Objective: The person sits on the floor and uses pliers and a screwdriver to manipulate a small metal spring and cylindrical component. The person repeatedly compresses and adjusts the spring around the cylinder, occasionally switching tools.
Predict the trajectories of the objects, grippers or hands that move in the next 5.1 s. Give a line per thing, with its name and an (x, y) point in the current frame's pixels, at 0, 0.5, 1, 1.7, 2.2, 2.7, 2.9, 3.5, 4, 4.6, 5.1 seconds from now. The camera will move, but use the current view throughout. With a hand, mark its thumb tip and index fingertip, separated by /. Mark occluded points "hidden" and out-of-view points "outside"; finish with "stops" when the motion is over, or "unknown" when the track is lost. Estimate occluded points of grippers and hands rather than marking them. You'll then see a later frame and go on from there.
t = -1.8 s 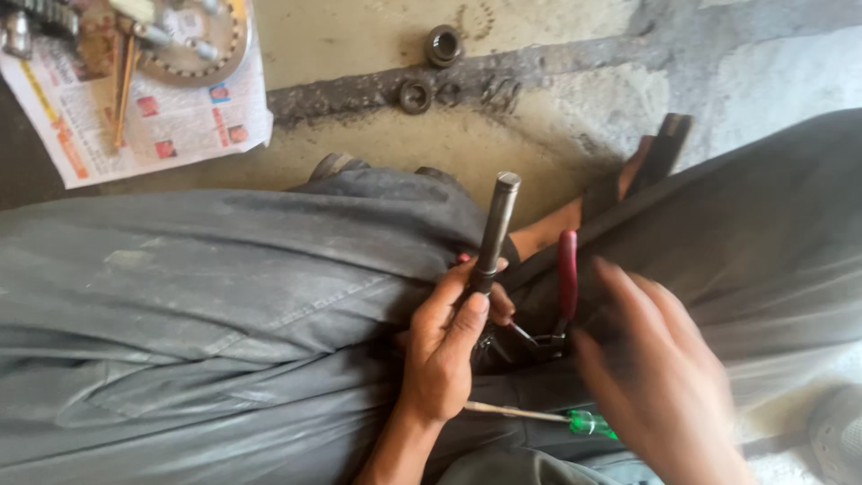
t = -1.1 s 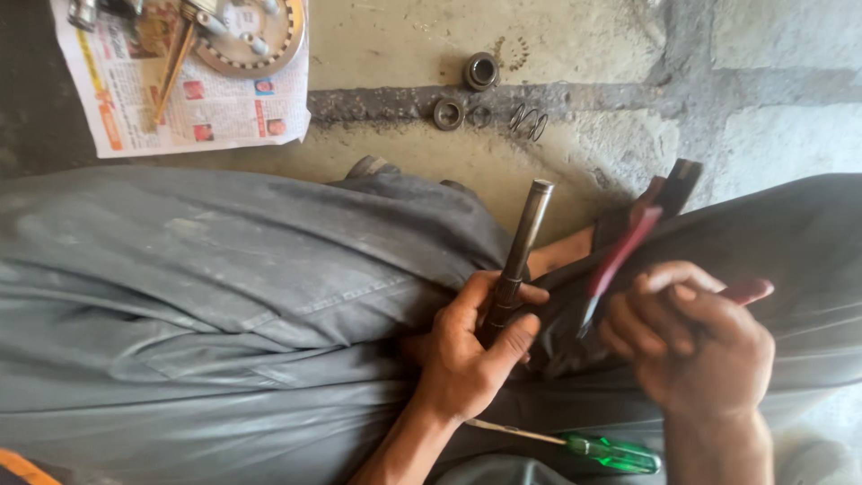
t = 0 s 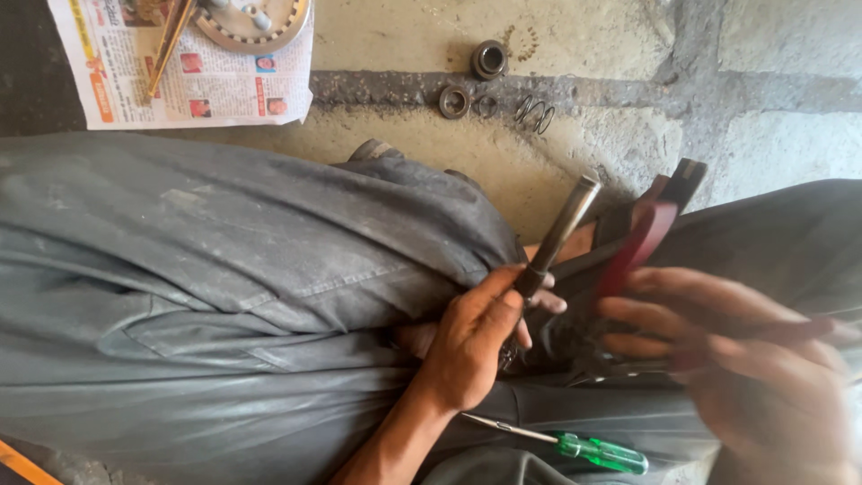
steel shaft with gear: (539, 267) (575, 285) (561, 303) (579, 317) (604, 323) (620, 349) (627, 359) (493, 268) (504, 318) (510, 305) (509, 308)
red-handled circlip pliers: (640, 323) (645, 308) (619, 309) (605, 320) (605, 335) (613, 365) (617, 356) (718, 331) (648, 295) (630, 273) (620, 266)
left hand: (525, 297)/(551, 282) (535, 316)/(570, 283) (517, 306)/(571, 285) (524, 310)/(558, 292) (541, 314)/(572, 331) (554, 341)/(569, 360) (556, 345)/(555, 372) (501, 304)/(501, 272) (506, 314)/(511, 289) (512, 310)/(517, 281) (510, 305)/(520, 281)
right hand: (727, 338)/(665, 278) (758, 352)/(704, 274) (722, 347)/(679, 278) (649, 351)/(638, 277) (699, 279)/(684, 247) (733, 367)/(704, 328) (714, 373)/(646, 308) (808, 324)/(796, 265) (725, 335)/(697, 223) (684, 302)/(667, 200) (655, 276)/(647, 194)

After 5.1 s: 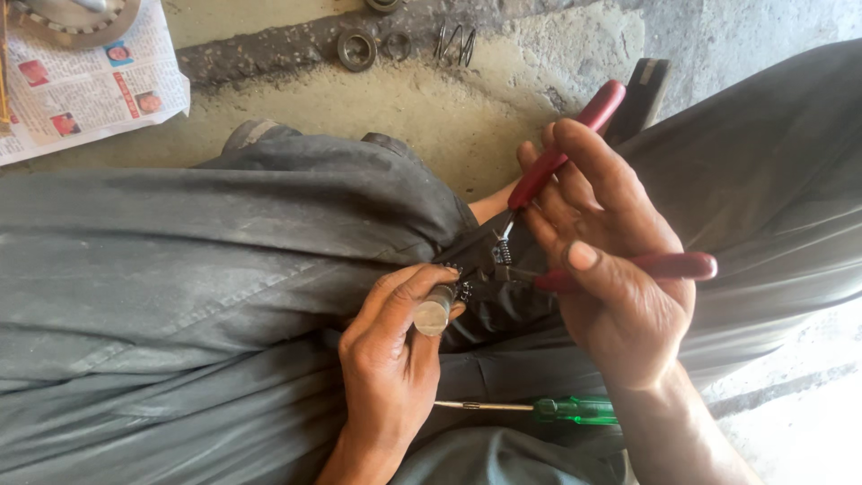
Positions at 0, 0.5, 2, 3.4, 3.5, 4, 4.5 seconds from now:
steel shaft with gear: (440, 300) (437, 299) (440, 293) (447, 299) (447, 301) (443, 302) (465, 335)
red-handled circlip pliers: (545, 240) (548, 235) (545, 238) (522, 199) (515, 196) (528, 209) (534, 249)
left hand: (443, 296)/(446, 268) (443, 299)/(447, 267) (447, 295)/(449, 266) (451, 297)/(456, 266) (454, 298)/(457, 267) (447, 295)/(455, 267) (463, 317)/(464, 290)
right hand: (582, 251)/(574, 137) (572, 236)/(576, 125) (567, 231)/(582, 140) (514, 166)/(535, 103) (501, 154)/(520, 94) (508, 231)/(532, 117) (584, 333)/(614, 157)

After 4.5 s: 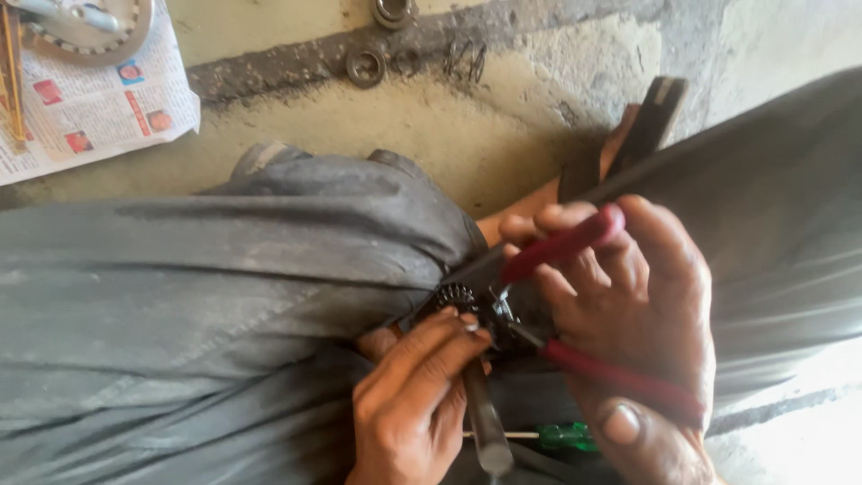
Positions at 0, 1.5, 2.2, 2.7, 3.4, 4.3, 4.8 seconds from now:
steel shaft with gear: (474, 377) (462, 373) (460, 371) (468, 376) (470, 370) (450, 345) (449, 349)
red-handled circlip pliers: (552, 307) (552, 277) (549, 281) (539, 299) (542, 326) (523, 295) (516, 291)
left hand: (472, 355)/(473, 330) (476, 353)/(467, 324) (469, 350)/(466, 324) (473, 352)/(471, 325) (458, 357)/(468, 333) (440, 340)/(445, 310) (441, 337)/(446, 310)
right hand: (611, 414)/(639, 205) (624, 343)/(630, 194) (615, 356)/(595, 257) (622, 417)/(600, 259) (654, 305)/(563, 286) (587, 379)/(671, 210) (581, 356)/(651, 169)

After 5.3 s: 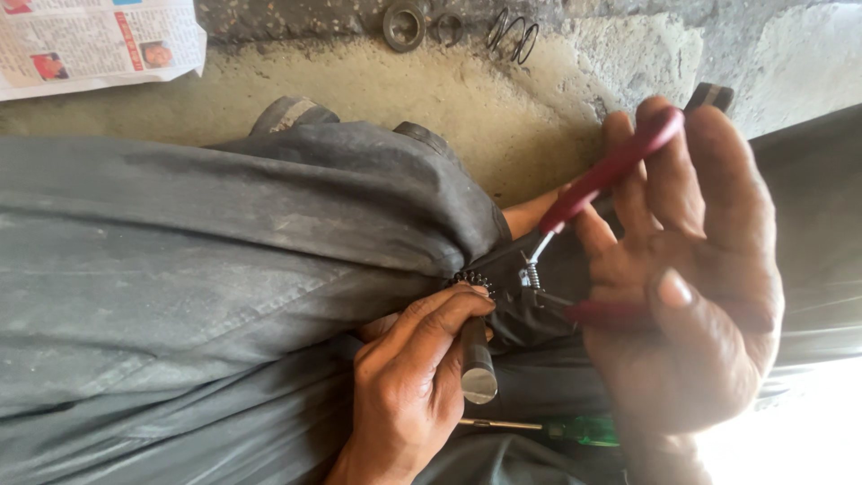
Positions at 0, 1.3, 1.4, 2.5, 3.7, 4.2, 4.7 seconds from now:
steel shaft with gear: (474, 339) (477, 347) (476, 347) (482, 348) (498, 339) (484, 305) (476, 297)
red-handled circlip pliers: (582, 259) (582, 259) (578, 259) (574, 251) (561, 281) (529, 291) (510, 308)
left hand: (463, 325)/(473, 296) (471, 323)/(480, 300) (469, 324)/(479, 301) (479, 323)/(483, 300) (474, 332)/(488, 293) (462, 307)/(468, 275) (462, 320)/(458, 275)
right hand: (670, 281)/(707, 150) (681, 288)/(705, 185) (676, 288)/(703, 186) (659, 261)/(683, 167) (596, 296)/(614, 236) (570, 359)/(597, 264) (539, 355)/(577, 266)

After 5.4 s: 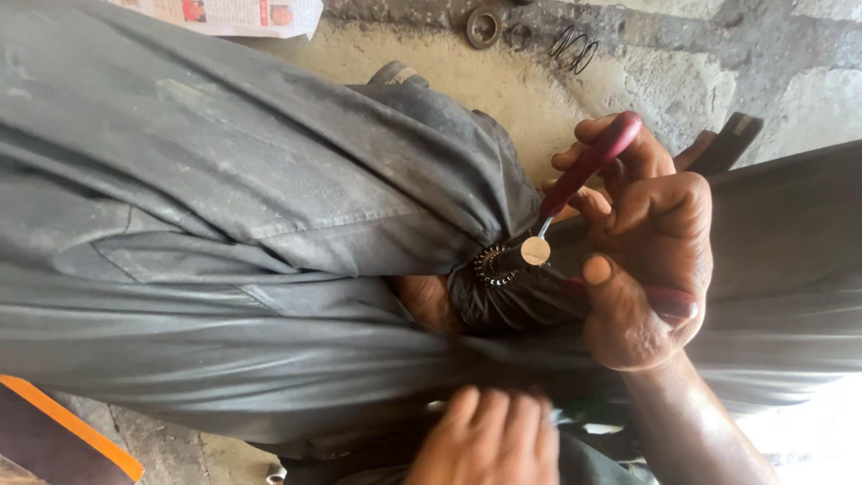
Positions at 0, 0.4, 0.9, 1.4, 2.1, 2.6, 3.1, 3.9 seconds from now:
green-handled screwdriver: (528, 416) (462, 360) (460, 402) (449, 385) (466, 367) (494, 350) (479, 364) (501, 344)
left hand: (542, 431)/(532, 406) (498, 401)/(482, 370) (444, 442)/(449, 414) (437, 432)/(446, 384) (473, 393)/(462, 359) (509, 378)/(490, 363) (470, 397)/(480, 363) (522, 398)/(507, 354)
right hand: (592, 266)/(622, 220) (604, 267)/(629, 219) (604, 265)/(631, 219) (604, 262)/(631, 217) (610, 261)/(638, 216) (610, 262)/(635, 207) (606, 261)/(635, 203) (600, 253)/(638, 196)

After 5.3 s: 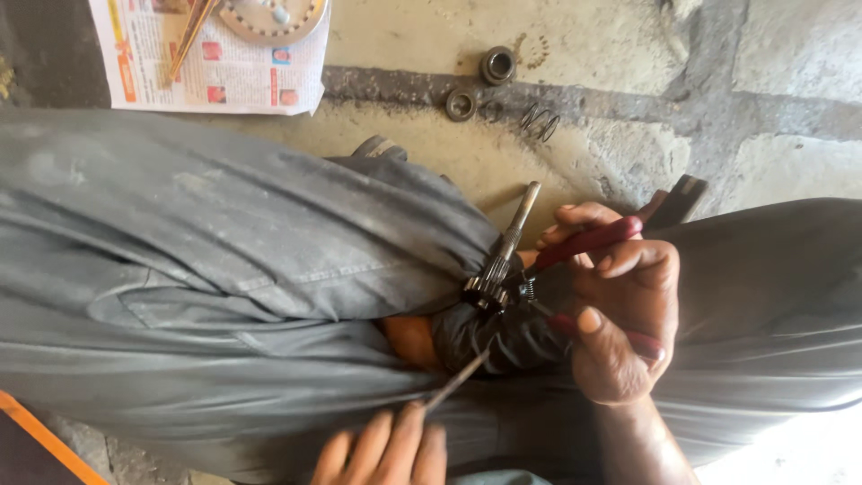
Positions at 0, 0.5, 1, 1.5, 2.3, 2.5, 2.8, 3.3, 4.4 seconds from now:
steel shaft with gear: (506, 247) (506, 267) (488, 298) (492, 306) (502, 315) (506, 316) (509, 315) (519, 298) (498, 284)
red-handled circlip pliers: (560, 283) (580, 295) (625, 286) (591, 281) (576, 274) (569, 264) (564, 259) (562, 288) (545, 289)
green-handled screwdriver: (423, 411) (479, 362) (479, 362) (479, 362) (479, 362) (479, 362) hidden hidden (456, 426)
left hand: (440, 398)/(439, 373) (524, 246)/(511, 233) (487, 307)/(499, 286) (490, 313)/(501, 290) (493, 318)/(510, 292) (495, 320)/(513, 291) (496, 316)/(511, 289) (500, 307)/(511, 281) (439, 440)/(437, 408)
right hand: (587, 319)/(608, 268) (617, 320)/(627, 273) (704, 307)/(715, 208) (650, 293)/(652, 202) (640, 257)/(634, 187) (637, 239)/(634, 175) (623, 223)/(642, 174) (578, 343)/(592, 266) (556, 300)/(595, 264)

